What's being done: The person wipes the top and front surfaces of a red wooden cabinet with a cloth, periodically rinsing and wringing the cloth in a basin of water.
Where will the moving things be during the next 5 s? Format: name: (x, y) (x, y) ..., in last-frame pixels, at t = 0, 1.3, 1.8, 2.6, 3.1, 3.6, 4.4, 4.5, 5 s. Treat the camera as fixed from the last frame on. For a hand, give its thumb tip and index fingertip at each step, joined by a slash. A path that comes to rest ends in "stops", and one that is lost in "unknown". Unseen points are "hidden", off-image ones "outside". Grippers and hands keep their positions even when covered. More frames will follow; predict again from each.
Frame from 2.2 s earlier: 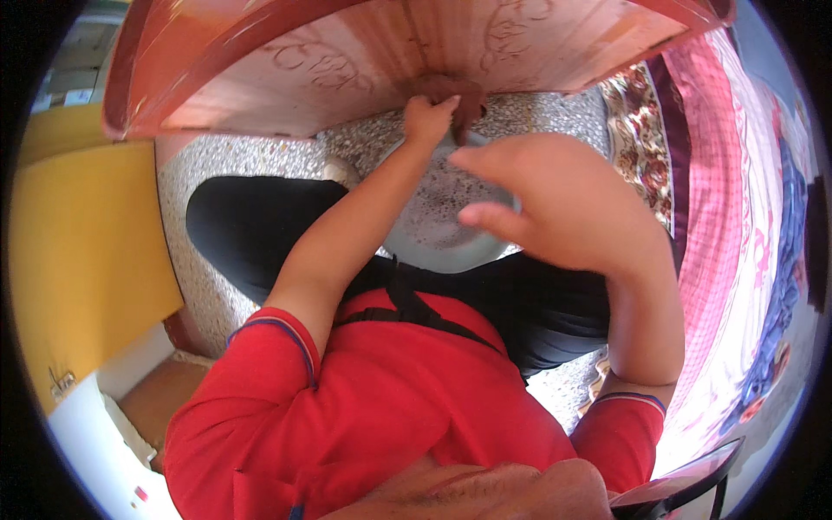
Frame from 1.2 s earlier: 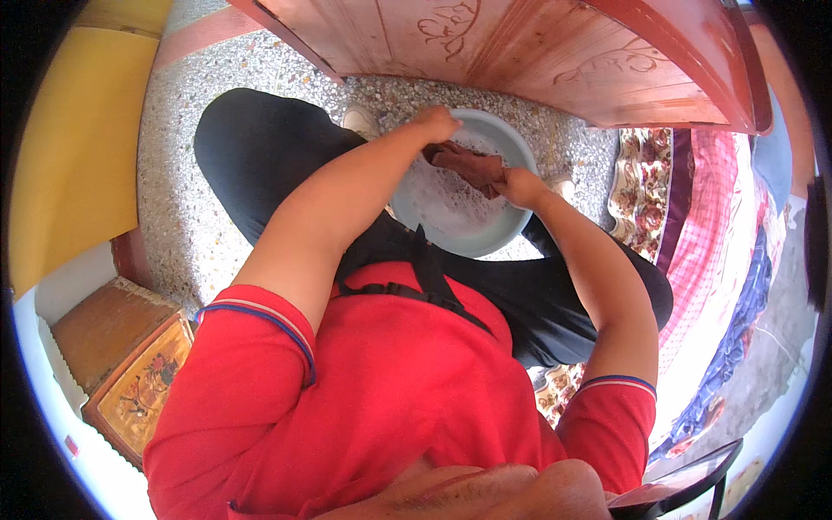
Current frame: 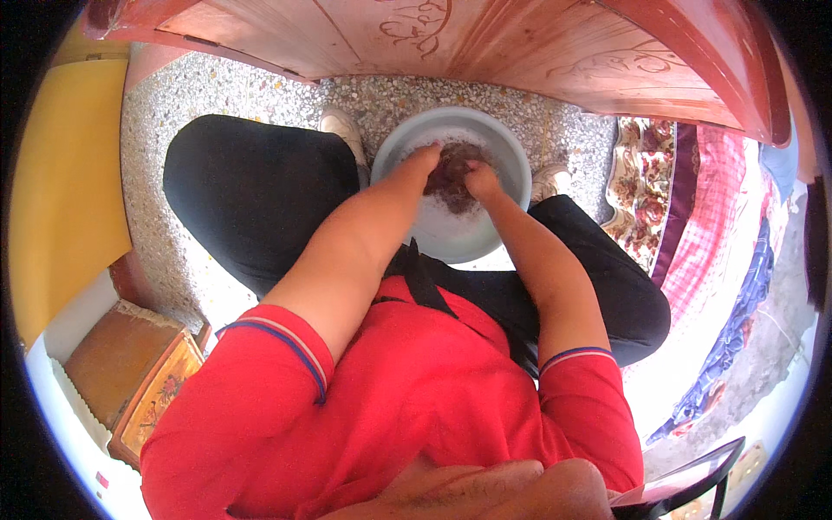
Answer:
brown cloth: (452, 173) (446, 175) (424, 176) (439, 180) (430, 174) (465, 171) (451, 165) (455, 172) (468, 184)
left hand: (438, 140)/(430, 153) (446, 156)/(441, 164) (431, 150)/(440, 160) (447, 152)/(445, 162) (436, 147)/(444, 156) (456, 157)/(444, 162) (470, 152)/(460, 152) (471, 153)/(462, 153) (478, 160)/(471, 160)
right hand: (464, 177)/(460, 165) (459, 178)/(458, 165) (416, 153)/(411, 154) (452, 168)/(450, 160) (426, 144)/(427, 155) (478, 170)/(489, 173) (451, 144)/(448, 148) (459, 146)/(466, 152) (469, 182)/(475, 165)

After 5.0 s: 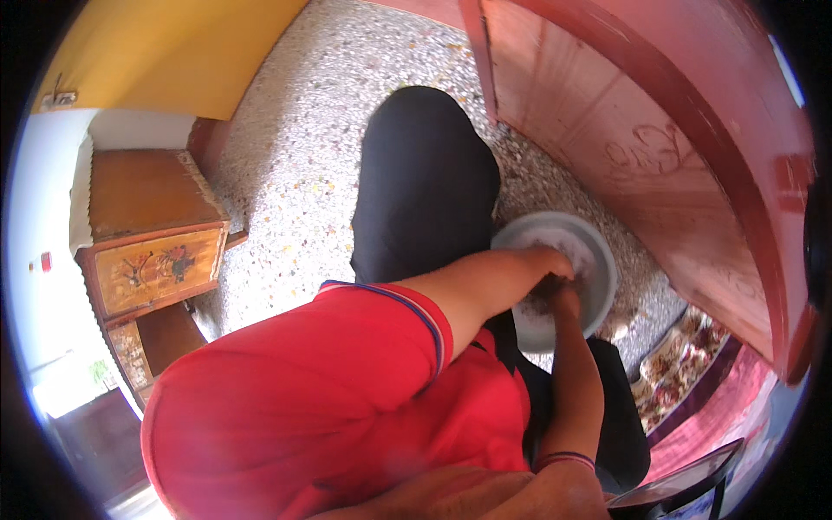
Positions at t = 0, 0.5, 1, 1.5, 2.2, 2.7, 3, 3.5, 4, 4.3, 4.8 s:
brown cloth: (550, 287) (544, 261) (559, 276) (539, 268) (548, 264) (538, 268) (556, 264) (554, 258) (556, 264) (566, 263) (561, 283)
left hand: (574, 275)/(566, 271) (560, 244)/(551, 260) (571, 259)/(558, 262) (548, 251)/(531, 255) (554, 247)/(538, 243) (552, 256)/(541, 261) (567, 250)/(552, 253) (579, 238)/(574, 254) (571, 259)/(566, 254) (548, 280)/(549, 276) (543, 285)/(557, 272)
right hand: (549, 286)/(561, 275) (564, 249)/(554, 244) (574, 273)/(577, 281) (555, 261)/(547, 251) (550, 273)/(559, 278) (547, 263)/(543, 270) (563, 266)/(563, 262) (568, 259)/(571, 253) (579, 253)/(559, 252) (567, 262)/(562, 268) (565, 267)/(562, 266)

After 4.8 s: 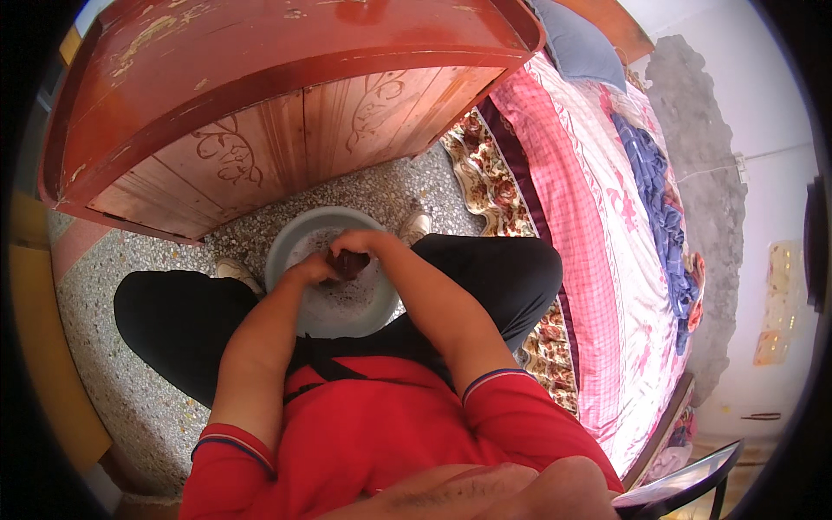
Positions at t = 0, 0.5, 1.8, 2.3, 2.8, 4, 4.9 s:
brown cloth: (348, 263) (338, 236) (351, 257) (349, 257) (325, 258) (331, 254) (355, 251)
left hand: (341, 279)/(341, 261) (340, 277)/(337, 266) (334, 274)/(338, 240) (333, 261)/(334, 255) (322, 239)/(331, 246) (340, 238)/(328, 260) (334, 264)/(337, 235)
right hand: (332, 254)/(334, 254) (346, 208)/(343, 212) (341, 254)/(348, 258) (334, 245)/(339, 255) (318, 236)/(325, 244) (329, 275)/(335, 247) (348, 260)/(353, 261)

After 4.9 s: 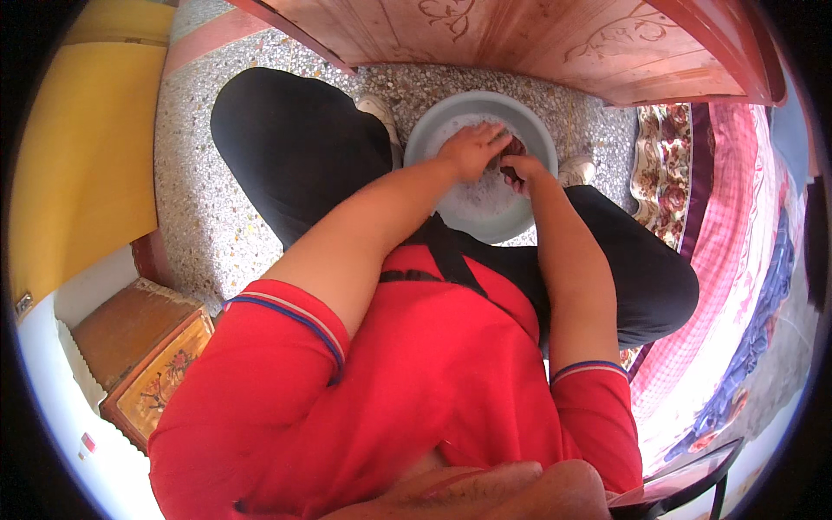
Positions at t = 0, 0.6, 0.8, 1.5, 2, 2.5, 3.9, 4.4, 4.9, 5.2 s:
brown cloth: (511, 156) (509, 174) (504, 191) (494, 164) (482, 170) (483, 148) (502, 201) (485, 180) (483, 155) (478, 164)
left hand: (485, 156)/(503, 131) (497, 162)/(515, 145) (496, 175)/(513, 164) (489, 173)/(485, 166) (469, 181)/(471, 174) (473, 155)/(487, 118) (487, 179)/(504, 168) (474, 180)/(476, 172) (476, 163)/(476, 155) (466, 169)/(469, 159)
right hand: (498, 160)/(501, 164) (494, 174)/(496, 175) (492, 196)/(497, 195) (496, 170)/(502, 161) (477, 182)/(488, 163) (471, 166)/(484, 159) (478, 201)/(489, 201) (486, 187)/(492, 181) (487, 162)/(492, 151) (473, 177)/(480, 164)

